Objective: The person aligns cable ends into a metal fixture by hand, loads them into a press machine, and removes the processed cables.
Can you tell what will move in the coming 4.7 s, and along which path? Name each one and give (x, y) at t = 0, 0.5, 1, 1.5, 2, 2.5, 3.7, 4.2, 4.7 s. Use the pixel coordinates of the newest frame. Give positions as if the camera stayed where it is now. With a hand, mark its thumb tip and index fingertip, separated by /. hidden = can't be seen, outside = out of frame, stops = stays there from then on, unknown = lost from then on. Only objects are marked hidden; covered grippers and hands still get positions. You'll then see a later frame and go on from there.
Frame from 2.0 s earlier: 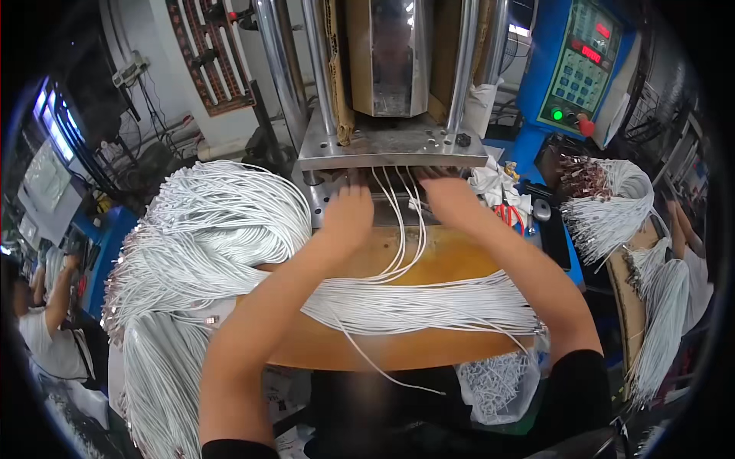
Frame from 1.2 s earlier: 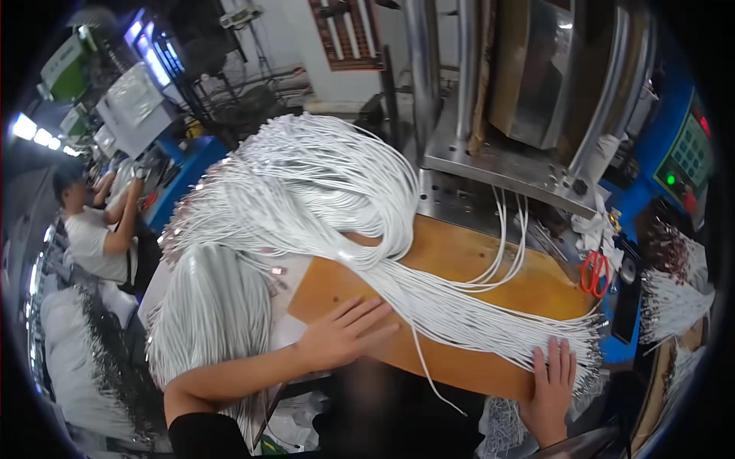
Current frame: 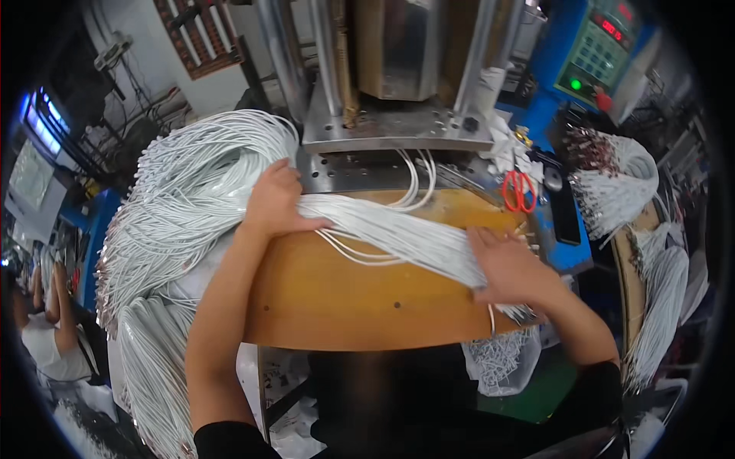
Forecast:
long bundle of white cables: (396, 233) (431, 258) (430, 261) (415, 272) stops
metal fixture bar: (469, 184) (469, 184) (469, 184) (469, 184) (469, 184) (469, 184) (446, 193) (453, 195) (449, 206)
set of four white cables: hidden hidden hidden (475, 238) (470, 242) (442, 323) (443, 309) (442, 303) (446, 302)
left hand: (328, 230)/(298, 203) (450, 289)/(441, 233) (361, 272)/(358, 251) (378, 247)/(367, 246) (424, 290)/(423, 301) (486, 251)/(485, 264) (464, 240)/(463, 242) (458, 227)/(459, 239) (456, 229)/(452, 243)
right hand: (483, 292)/(478, 232) (439, 277)/(449, 217) (484, 282)/(491, 240) (527, 229)/(524, 224) (504, 241)/(505, 233) (502, 217)/(487, 204) (477, 209)/(467, 212) (477, 216)/(470, 214) (466, 229)/(465, 218)

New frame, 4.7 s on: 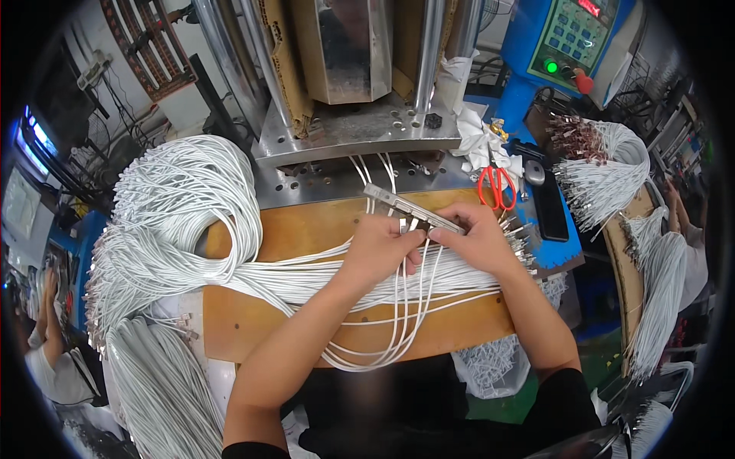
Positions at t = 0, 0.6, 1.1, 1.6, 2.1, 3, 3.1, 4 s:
metal fixture bar: (413, 210) (425, 194) (413, 220) (452, 231) (452, 231) (455, 231) (450, 226) hidden
set of four white cables: (373, 189) (373, 189) (373, 189) (375, 206) (372, 198) hidden hidden hidden
set of four white cables: (411, 316) (414, 311) (410, 320) (416, 308) (416, 308) (421, 314) (417, 308) (374, 219)
left hand: (422, 235)/(419, 249) (395, 213)/(401, 229) (407, 229)/(400, 251) (370, 163)/(379, 163) (385, 159)/(397, 159) (287, 221)/(280, 224) (374, 257)/(369, 240) (378, 175)/(373, 169)
right hand: (434, 233)/(432, 221) (447, 222)/(444, 213) (434, 239)/(431, 225) (409, 136)/(415, 134) (405, 122)/(409, 111) (481, 244)/(497, 239) (486, 261)/(499, 256) (408, 124)/(405, 115)

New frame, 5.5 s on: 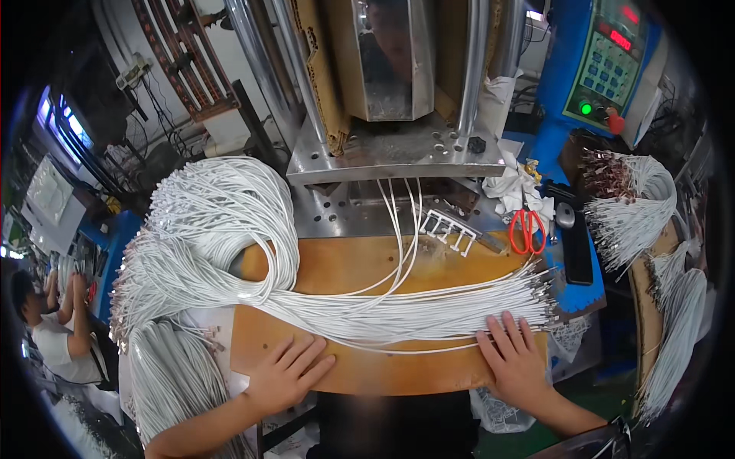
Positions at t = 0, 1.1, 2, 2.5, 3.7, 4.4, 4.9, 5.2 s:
metal fixture bar: (465, 226) (465, 226) (465, 226) (465, 226) (463, 234) (442, 237) (453, 238) (449, 251)
set of four white cables: hidden hidden (427, 291) (450, 293) (420, 342) (426, 342) (430, 331) (431, 337)
white plastic sprue: (449, 232) (519, 257) hidden hidden hidden hidden hidden hidden
left hand: (311, 381)/(328, 357) (441, 340)/(406, 290) (402, 288)/(395, 287) (407, 293)/(400, 281) (459, 265)/(463, 272) (462, 278)/(464, 282) (457, 262)/(456, 272) (450, 261)/(451, 275)
right hand: (489, 374)/(483, 335) (526, 250)/(530, 245) (464, 297)/(465, 288) (497, 286)/(502, 281) (477, 249)/(473, 246) (471, 255)/(457, 257) (474, 258)/(468, 258) (468, 267)/(465, 261)

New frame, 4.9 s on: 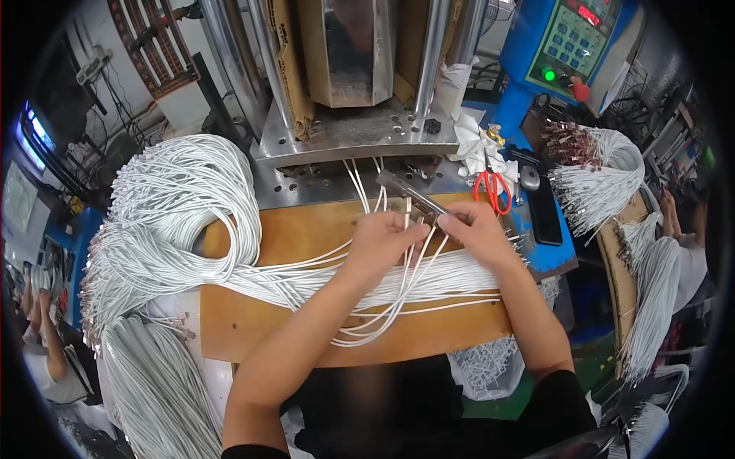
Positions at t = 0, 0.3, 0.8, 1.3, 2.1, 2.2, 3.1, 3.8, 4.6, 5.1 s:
metal fixture bar: (418, 197) (415, 210) (420, 207) (436, 218) (435, 221) (435, 221) (438, 221) hidden hidden hidden
set of four white cables: (367, 201) (367, 201) (367, 201) (367, 201) (377, 213) (367, 213) hidden hidden hidden hidden
set of four white cables: (403, 293) (404, 299) (405, 298) (411, 295) (411, 296) (411, 296) (412, 295) (367, 225) (363, 213) (362, 215)
left hand: (423, 221)/(423, 232) (416, 222)/(419, 236) (401, 216)/(402, 227) (384, 196)/(380, 189) (381, 166)/(394, 165) (366, 160)/(380, 161) (326, 226)/(319, 227) (394, 173)/(384, 174) (357, 149)/(354, 130) (301, 368)/(302, 328)
right hand: (440, 218)/(434, 218) (435, 227)/(432, 222) (439, 227)/(436, 221) (448, 223)/(451, 221) (398, 125)/(399, 113) (390, 121)/(392, 110) (476, 245)/(485, 242) (411, 123)/(407, 112) (368, 139)/(362, 128) (462, 341)/(446, 301)

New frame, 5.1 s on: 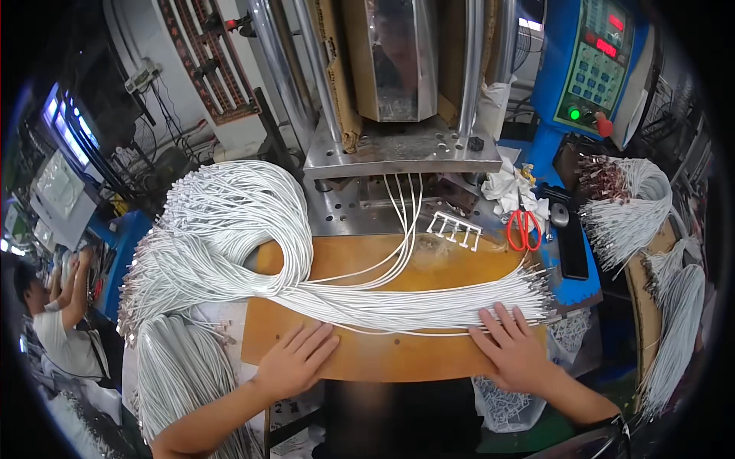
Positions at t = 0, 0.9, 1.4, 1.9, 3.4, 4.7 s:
metal fixture bar: (462, 220) (462, 220) (462, 220) (462, 220) (462, 220) (445, 233)
set of four white cables: hidden hidden hidden hidden (448, 352) (427, 335)
white plastic sprue: (455, 229) (455, 229) (551, 282) hidden hidden hidden
left hand: (332, 378)/(339, 342) (375, 378)/(377, 345) (358, 321)/(353, 285) (337, 285)/(333, 282) (491, 318)/(486, 331) (460, 276)/(461, 279)
right hand: (484, 367)/(473, 328) (478, 345)/(470, 286) (553, 264)/(557, 259) (386, 315)/(392, 287) (511, 277)/(504, 254) (470, 252)/(464, 260)

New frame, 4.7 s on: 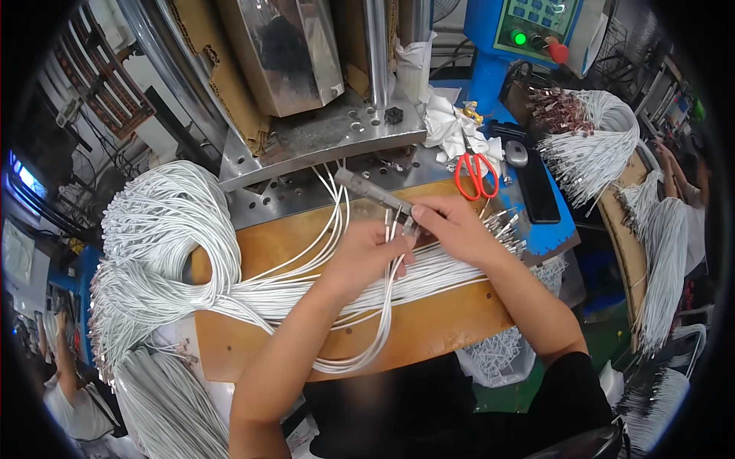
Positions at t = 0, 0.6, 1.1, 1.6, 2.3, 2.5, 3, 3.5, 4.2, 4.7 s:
metal fixture bar: (382, 195) (381, 198) (391, 193) (392, 207) (398, 209) (395, 212) (422, 232) (422, 232) (422, 232) (370, 163)
set of four white cables: (336, 224) (336, 224) (336, 224) (336, 224) (336, 224) (336, 224) (330, 212) (299, 223) hidden hidden
set of four white cables: (386, 316) (383, 314) (384, 309) (394, 310) (393, 312) (391, 312) (394, 320) (394, 320) (394, 320) (385, 263)
left hand: (409, 243)/(411, 246) (403, 229)/(409, 250) (393, 221)/(402, 241) (399, 227)/(401, 243) (386, 219)/(389, 234) (384, 221)/(390, 231) (346, 178)/(354, 179) (331, 166)/(345, 171) (190, 222)/(192, 240) (414, 251)/(399, 251)
right hand: (416, 212)/(411, 223) (416, 215)/(398, 209) (417, 216)/(407, 211) (414, 225)/(408, 213) (418, 232)/(412, 220) (415, 231)/(408, 216) (367, 120)/(372, 114) (370, 116)/(371, 105) (437, 217)/(454, 209) (417, 154)/(416, 148)

